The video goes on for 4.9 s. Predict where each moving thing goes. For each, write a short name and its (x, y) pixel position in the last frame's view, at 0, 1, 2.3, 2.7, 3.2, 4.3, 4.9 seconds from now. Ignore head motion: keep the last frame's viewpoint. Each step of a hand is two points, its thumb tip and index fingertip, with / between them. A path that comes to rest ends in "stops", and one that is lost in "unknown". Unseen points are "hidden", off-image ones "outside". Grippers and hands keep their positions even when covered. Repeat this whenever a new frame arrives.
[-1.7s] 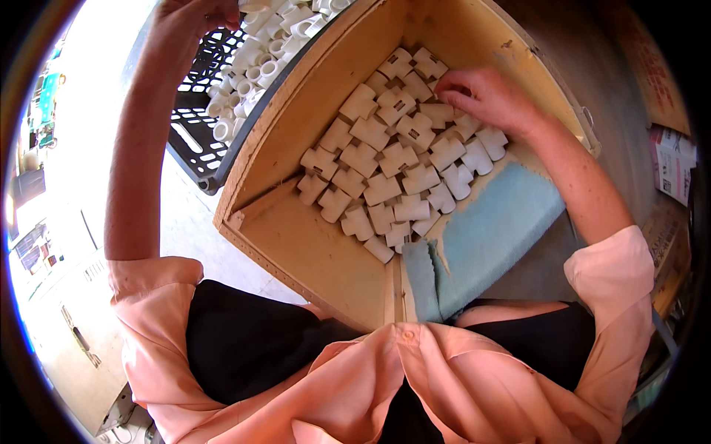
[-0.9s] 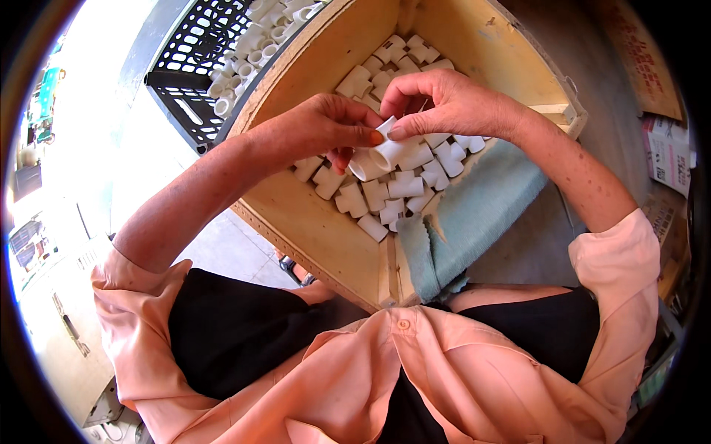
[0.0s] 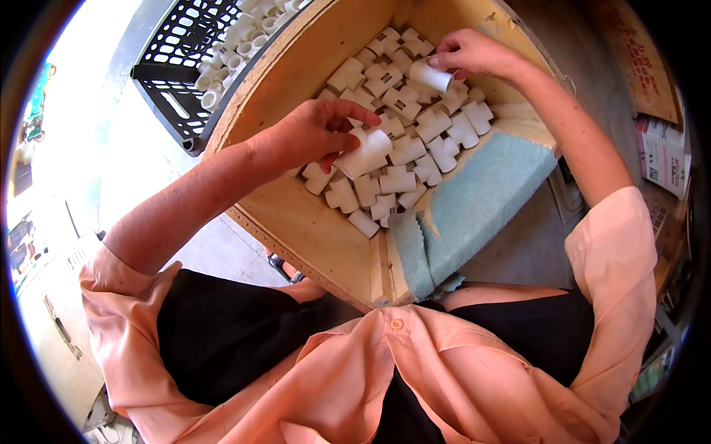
white plastic tee fitting: (364, 152) (357, 175) (389, 52) (384, 54) (376, 50) stops
left hand: (354, 144)/(374, 127) (349, 166)/(367, 158) (339, 121)/(352, 85) (342, 135)/(357, 103) (341, 138)/(356, 109) (346, 140)/(356, 129) outside
right hand: (429, 62)/(439, 65) (430, 85)/(445, 88) (401, 61)/(399, 40) (391, 49)/(385, 39) (387, 47)/(382, 34) (395, 31)/(386, 25) outside

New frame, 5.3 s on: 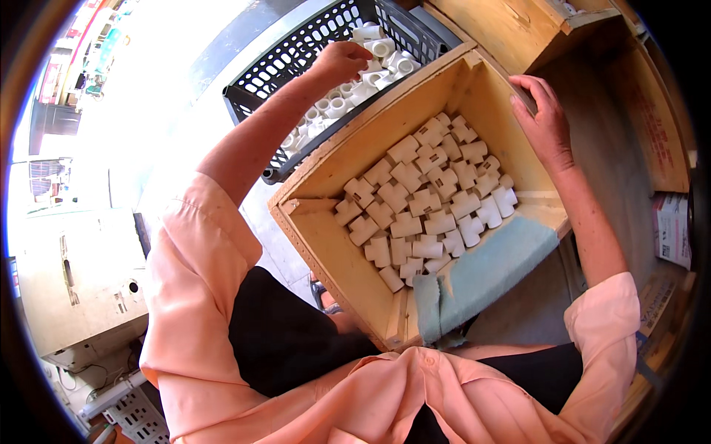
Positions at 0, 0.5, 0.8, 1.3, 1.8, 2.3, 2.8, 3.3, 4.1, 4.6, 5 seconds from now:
white plastic tee fitting: hidden hidden hidden hidden hidden hidden (398, 44) (458, 146) (455, 137) (455, 142) (453, 143)
white plastic tee fitting: hidden hidden hidden hidden hidden hidden hidden (430, 162) (404, 194) (401, 198) (399, 198)
left hand: (366, 62)/(371, 58) (405, 71)/(399, 54) (386, 51)/(382, 47) (386, 53)/(381, 53) (379, 51)/(375, 57) (368, 44)/(366, 46) (374, 23)/(385, 22) (434, 145)/(444, 140) (409, 187)/(417, 186) (404, 193)/(411, 192) (403, 193)/(409, 190)
right hand: (518, 98)/(517, 81) (521, 100)/(519, 85) (522, 101)/(520, 84) (523, 104)/(519, 87) (523, 105)/(519, 86) (521, 103)/(518, 87) (528, 96)/(527, 75) (461, 140)/(455, 126) (461, 141)/(462, 124) (457, 150)/(461, 130) (458, 155)/(452, 129)

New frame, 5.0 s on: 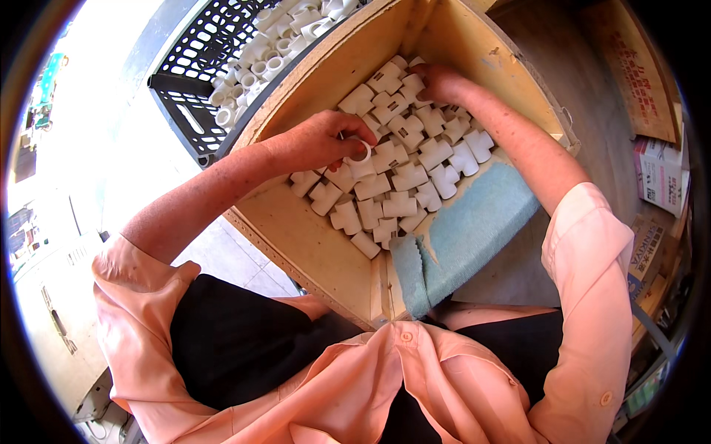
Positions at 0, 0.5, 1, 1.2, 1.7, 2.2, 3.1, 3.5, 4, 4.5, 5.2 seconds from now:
white plastic tee fitting: (359, 158) (362, 135) (372, 116) (392, 80) (412, 58) stops
left hand: (362, 152)/(370, 147) (361, 134)/(365, 115) (362, 122)/(368, 92) (364, 118)/(366, 81) (363, 137)/(370, 102) (363, 145)/(370, 111) (367, 153)/(371, 120) (367, 152)/(371, 121) (372, 67)/(382, 60) (306, 17)/(308, 8) (336, 41)/(340, 24)
right hand: (420, 100)/(410, 73) (393, 103)/(393, 98) (384, 125)/(381, 122) (404, 91)/(408, 84) (420, 66)/(421, 58) (413, 64)/(421, 62) (416, 65)/(420, 65) (422, 68)/(422, 63) (429, 78)/(428, 72) (439, 111)/(432, 105) (428, 116)/(420, 114)

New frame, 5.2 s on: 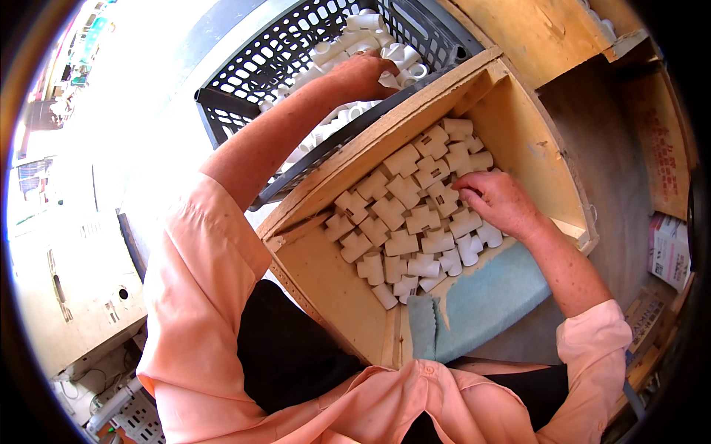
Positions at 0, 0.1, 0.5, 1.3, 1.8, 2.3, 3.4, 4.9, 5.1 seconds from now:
white plastic tee fitting: (388, 79) (389, 80) (376, 67) (456, 137) (487, 153) (475, 146) (476, 150) stops
left hand: (391, 93)/(397, 74) (389, 91)/(394, 76) (367, 63)/(373, 58) (447, 134)/(452, 138) (429, 201)/(428, 181) (419, 211)/(423, 193) (429, 216)/(432, 204) (373, 71)/(377, 69) (373, 63)/(379, 57)
right hand: (467, 191)/(460, 187) (468, 191)/(460, 187) (468, 189)/(461, 186) (466, 145)/(456, 120) (486, 166)/(500, 153) (480, 159)/(485, 148) (490, 153)/(488, 149) (540, 117)/(536, 95) (539, 119)/(534, 95)

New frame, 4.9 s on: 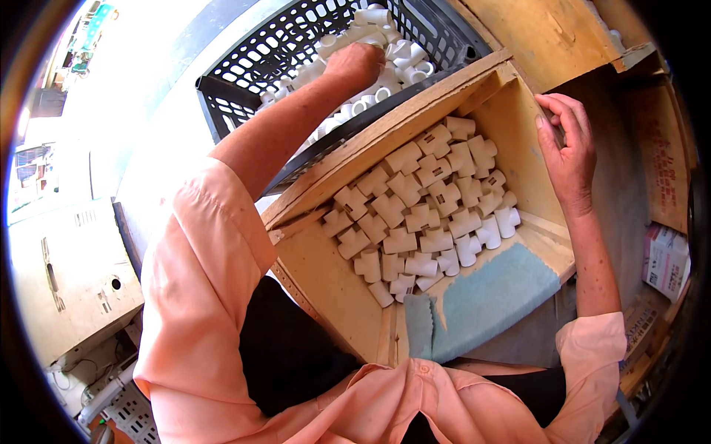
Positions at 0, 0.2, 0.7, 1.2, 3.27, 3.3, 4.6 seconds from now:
white plastic tee fitting: hidden hidden (390, 46) (390, 53) (492, 164) (492, 164) (490, 172)
left hand: (377, 66)/(381, 64) (378, 58)/(383, 52) (375, 43)/(391, 36) (374, 46)/(385, 42) (409, 201)/(425, 205) (409, 202)/(424, 205) (406, 210)/(418, 215)
right hand: (545, 121)/(543, 99) (544, 122)/(541, 99) (545, 124)/(541, 100) (543, 123)/(541, 103) (506, 172)/(500, 165) (506, 172)/(500, 165) (505, 180)/(499, 175)

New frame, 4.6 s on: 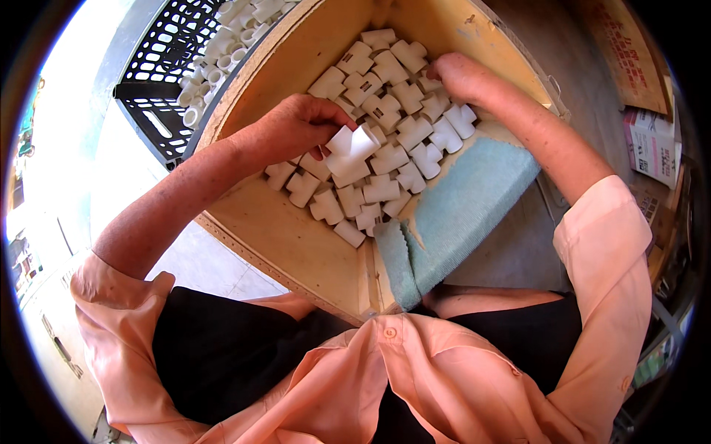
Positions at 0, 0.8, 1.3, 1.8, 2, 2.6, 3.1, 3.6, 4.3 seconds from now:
white plastic tee fitting: (351, 149) (358, 137) (361, 123) (435, 83) (446, 87) (452, 92) stops
left hand: (338, 129)/(354, 132) (340, 124)/(357, 124) (348, 112)/(353, 113) (349, 114)/(354, 113) (346, 122)/(356, 124) (346, 126)/(355, 129) (347, 127)/(354, 134) (350, 134)/(356, 139) (350, 138)/(355, 139)
right hand: (446, 80)/(440, 77) (450, 84)/(443, 78) (378, 118)/(367, 104) (448, 88)/(437, 69) (461, 87)/(449, 71) (467, 85)/(465, 86) (463, 84)/(464, 86) (457, 85)/(456, 83) (449, 80)/(452, 79)

